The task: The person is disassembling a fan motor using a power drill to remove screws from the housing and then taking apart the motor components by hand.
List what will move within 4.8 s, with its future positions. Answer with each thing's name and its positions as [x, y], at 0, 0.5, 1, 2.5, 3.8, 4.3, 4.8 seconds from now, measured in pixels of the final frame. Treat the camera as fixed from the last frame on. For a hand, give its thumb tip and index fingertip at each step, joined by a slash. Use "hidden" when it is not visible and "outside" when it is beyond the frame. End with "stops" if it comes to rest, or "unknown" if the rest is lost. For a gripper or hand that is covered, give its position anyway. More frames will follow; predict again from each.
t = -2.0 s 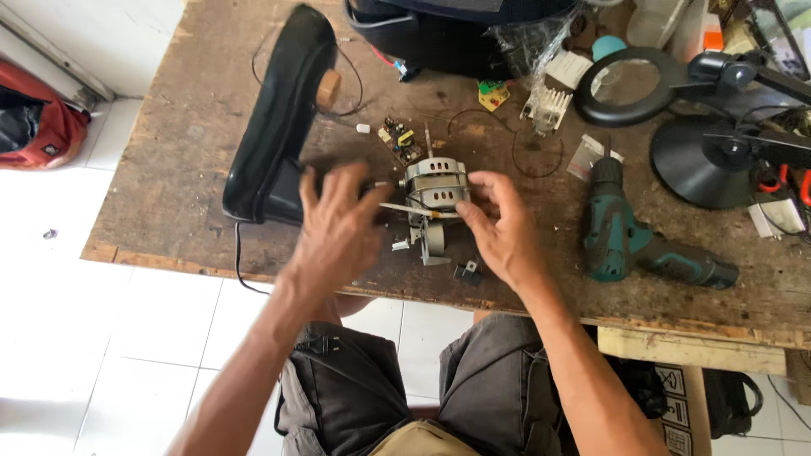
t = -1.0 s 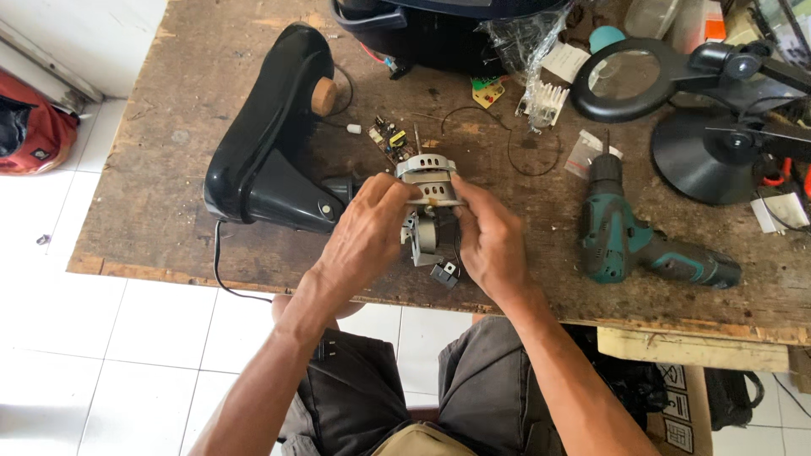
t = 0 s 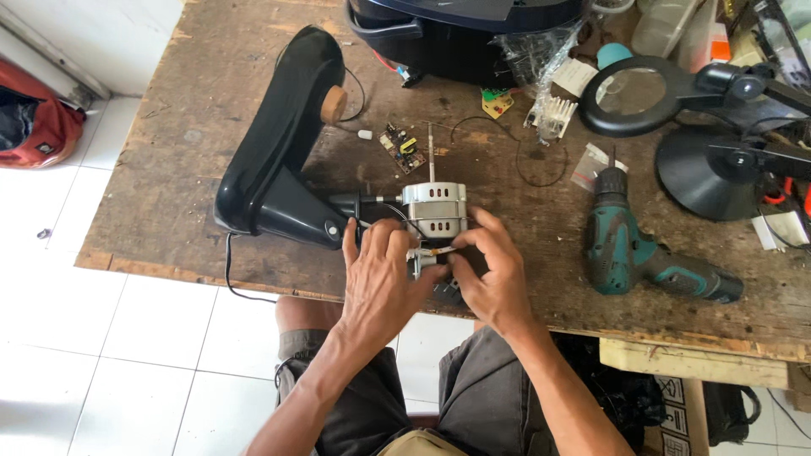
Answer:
fan with black stand and exposed metal motor: [310, 213] [310, 212] [307, 192] [267, 160] [305, 210] stops
teal cordless drill: [627, 251] [627, 251] [627, 251] [627, 251] [627, 251] [535, 309] [494, 313]
left hand: [445, 282]/[416, 255] [441, 283]/[416, 244] [423, 276]/[407, 246] [352, 272]/[341, 245] [452, 170]/[430, 186] [437, 160]/[424, 178] [438, 159]/[433, 171]
right hand: [450, 258]/[455, 249] [447, 249]/[467, 225] [485, 256]/[492, 233] [403, 238]/[400, 202] [629, 287]/[644, 222] [500, 318]/[514, 287] [459, 324]/[510, 286]

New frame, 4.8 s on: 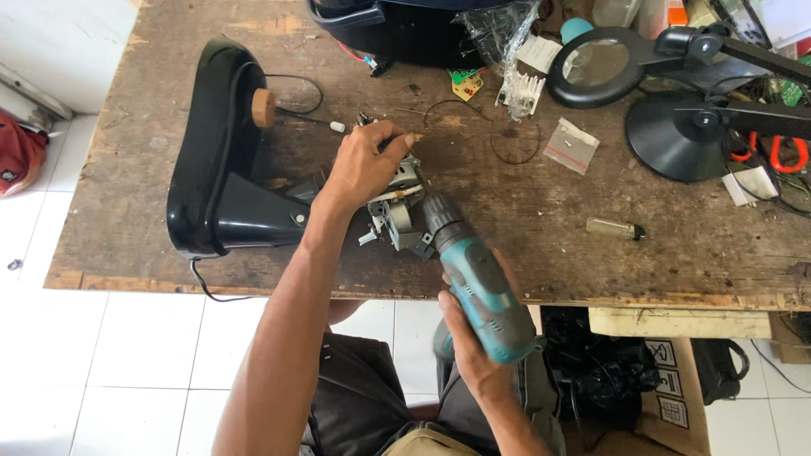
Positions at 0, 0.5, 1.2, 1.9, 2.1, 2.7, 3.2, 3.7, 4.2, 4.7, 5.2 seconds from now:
fan with black stand and exposed metal motor: [279, 213] [280, 221] [255, 199] [246, 211] [260, 213] [276, 220] [284, 223] [284, 223] [284, 223] [284, 223] [261, 218]
teal cordless drill: [479, 289] [483, 288] [499, 277] [493, 280] [500, 283] [554, 279] [514, 227] [501, 216] [507, 212] stops
left hand: [410, 144]/[407, 157] [405, 144]/[406, 157] [406, 147]/[411, 153] [403, 147]/[396, 154] [395, 147]/[393, 153] [411, 160]/[411, 157] [427, 188]/[429, 192] [421, 198]/[430, 198] [432, 210]/[447, 201] [458, 216]/[473, 189] [366, 198]/[369, 173]
right hand: [446, 305]/[493, 262] [445, 295]/[465, 270] [461, 291]/[460, 287] [461, 297]/[492, 251] [467, 308]/[507, 251] [515, 293]/[557, 245] [528, 251]/[502, 189] [521, 248]/[500, 181] [505, 242]/[500, 195] [548, 173]/[538, 161] [573, 161]/[567, 147]

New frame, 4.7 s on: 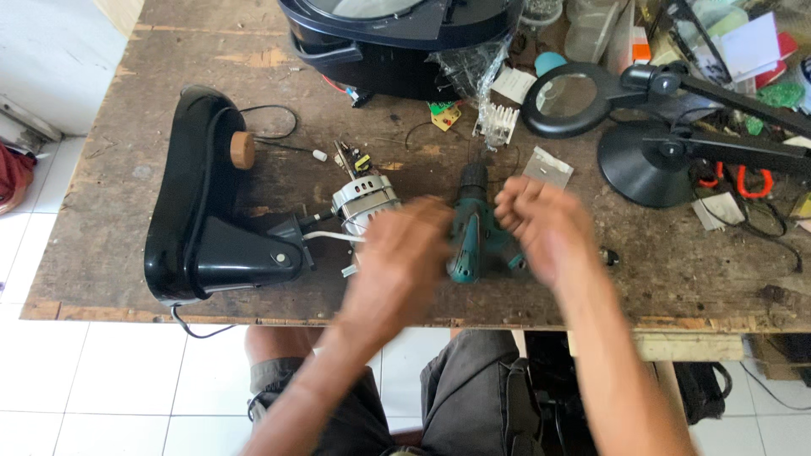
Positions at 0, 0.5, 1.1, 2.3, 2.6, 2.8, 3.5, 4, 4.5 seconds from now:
fan with black stand and exposed metal motor: [262, 251] [236, 248] [232, 251] [225, 241] [219, 236] [217, 252] [214, 241] [222, 241] [214, 240]
teal cordless drill: [476, 243] [476, 243] [483, 248] [408, 346] [396, 330] [415, 335] [415, 328] stops
left hand: [430, 247]/[444, 221] [343, 227]/[346, 203] [341, 226]/[335, 221] [339, 195]/[349, 177] [338, 194]/[342, 195] [337, 196]/[344, 181] [337, 189]/[328, 200] [336, 187]/[331, 194] [328, 194]/[333, 196]
right hand: [519, 202]/[510, 190] [546, 189]/[540, 175] [472, 288]/[506, 231] [384, 362]/[427, 309] [385, 349]/[412, 301] [396, 344]/[429, 290] stops

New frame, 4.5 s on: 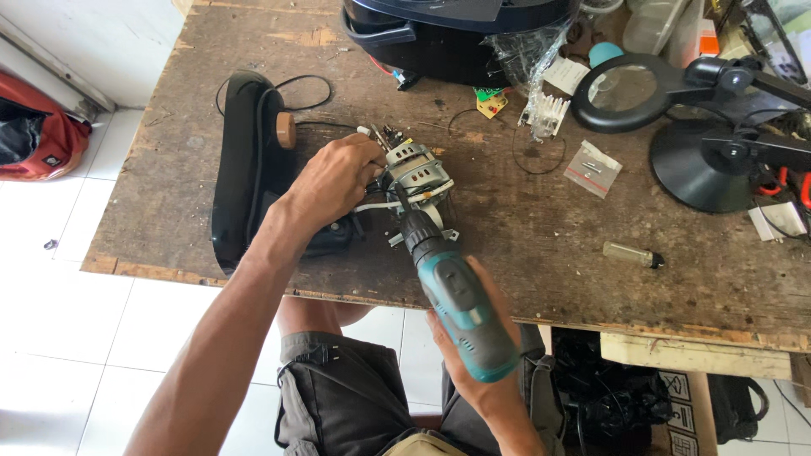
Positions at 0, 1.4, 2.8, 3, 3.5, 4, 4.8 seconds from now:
fan with black stand and exposed metal motor: [266, 209] [269, 206] [293, 223] [291, 225] [293, 223] [306, 225] [306, 225]
teal cordless drill: [461, 308] [473, 292] [488, 307] [489, 312] [509, 301] [505, 362] [449, 384]
left hand: [375, 173]/[380, 176] [377, 162]/[373, 170] [388, 184]/[394, 169] [391, 184]/[397, 170] [392, 202]/[414, 196] [390, 228]/[403, 217] [396, 236]/[411, 272]
right hand: [435, 321]/[474, 270] [442, 308]/[483, 252] [457, 326]/[497, 271] [458, 330]/[496, 273] [476, 317]/[476, 295] [462, 383]/[478, 341] [420, 393]/[450, 347]

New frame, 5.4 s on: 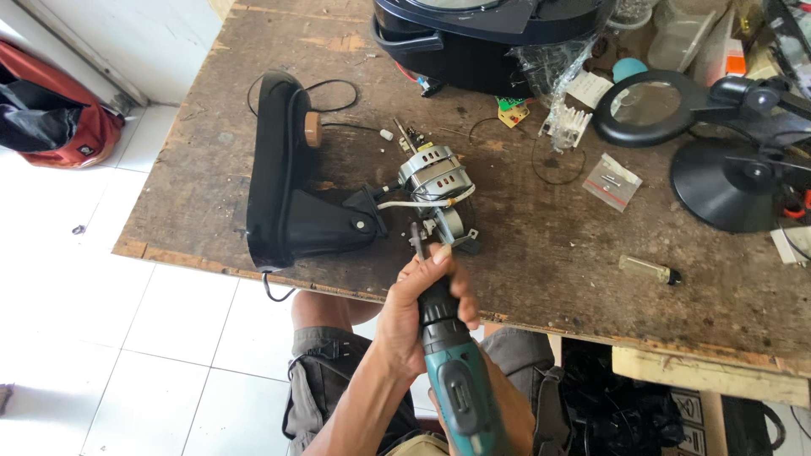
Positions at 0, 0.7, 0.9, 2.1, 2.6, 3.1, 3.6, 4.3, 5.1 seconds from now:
fan with black stand and exposed metal motor: [323, 219] [323, 219] [323, 219] [323, 219] [323, 219] [313, 203] [316, 221] [323, 211] [323, 211]
teal cordless drill: [461, 386] [472, 382] [482, 378] [536, 212] [548, 216] stops
left hand: [450, 259]/[444, 284] [460, 282]/[443, 297] [468, 275]/[451, 293] [366, 165]/[375, 147] [382, 153]/[388, 145] [406, 159]/[403, 157] [417, 174]/[415, 169] [454, 197]/[452, 192] [404, 180]/[401, 151]
right hand: [436, 398]/[456, 364] [442, 399]/[468, 363] [444, 394]/[475, 376] [557, 260]/[554, 180] [488, 201]/[488, 191] [422, 201]/[427, 202] [433, 218]/[435, 208] [479, 204]/[469, 189] [613, 188]/[611, 191]

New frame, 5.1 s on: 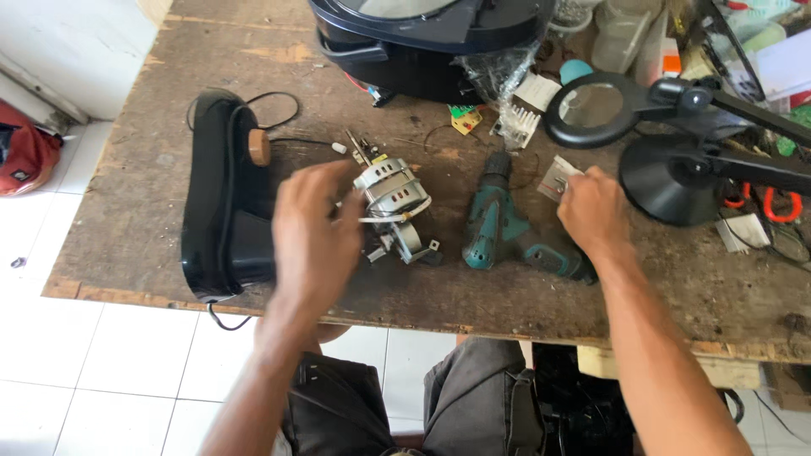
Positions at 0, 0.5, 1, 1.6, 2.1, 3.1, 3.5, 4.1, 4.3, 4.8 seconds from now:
fan with black stand and exposed metal motor: [257, 241] [269, 247] [265, 227] [252, 178] [264, 191] [269, 169] [286, 168] stops
teal cordless drill: [501, 228] [501, 228] [501, 228] [501, 228] [501, 228] [488, 233] [439, 322] [360, 325] stops
left hand: [357, 203]/[350, 173] [256, 259]/[173, 232] [235, 241]/[227, 240] [273, 215]/[263, 180] [271, 274]/[263, 246] [278, 245]/[255, 219] [252, 222]/[256, 231] [251, 225]/[261, 224] [252, 225]/[259, 226] [253, 223]/[265, 221]
right hand: [571, 194]/[570, 196] [387, 232]/[436, 201] [381, 213]/[438, 146] [292, 262]/[263, 275] [289, 327]/[267, 313] [526, 276]/[538, 209] [455, 326]/[446, 301] [381, 331]/[377, 312] [381, 331]/[376, 312] [380, 323]/[377, 305]

